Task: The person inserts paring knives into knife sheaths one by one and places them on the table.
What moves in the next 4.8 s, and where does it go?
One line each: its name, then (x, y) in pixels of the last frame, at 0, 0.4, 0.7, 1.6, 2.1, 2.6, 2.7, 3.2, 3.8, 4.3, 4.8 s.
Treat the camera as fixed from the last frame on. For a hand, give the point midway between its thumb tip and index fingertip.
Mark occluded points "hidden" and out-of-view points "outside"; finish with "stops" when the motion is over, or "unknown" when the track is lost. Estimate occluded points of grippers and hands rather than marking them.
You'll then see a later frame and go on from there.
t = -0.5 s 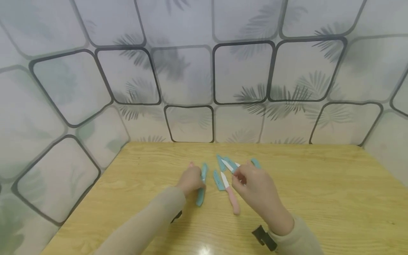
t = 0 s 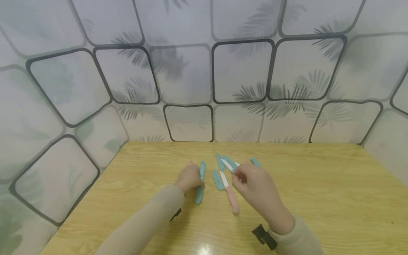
teal knife sheath: (217, 180) (217, 180) (217, 180) (220, 184) (220, 185) (221, 172) (223, 162) (211, 145) (197, 142) (194, 145) (194, 144)
left hand: (202, 182) (207, 177) (216, 178) (219, 178) (221, 178) (221, 167) (221, 162) (212, 145) (203, 142) (200, 142) (198, 142)
right hand: (236, 177) (237, 176) (238, 176) (237, 177) (237, 177) (240, 175) (241, 173) (246, 169) (247, 166) (250, 167) (245, 166)

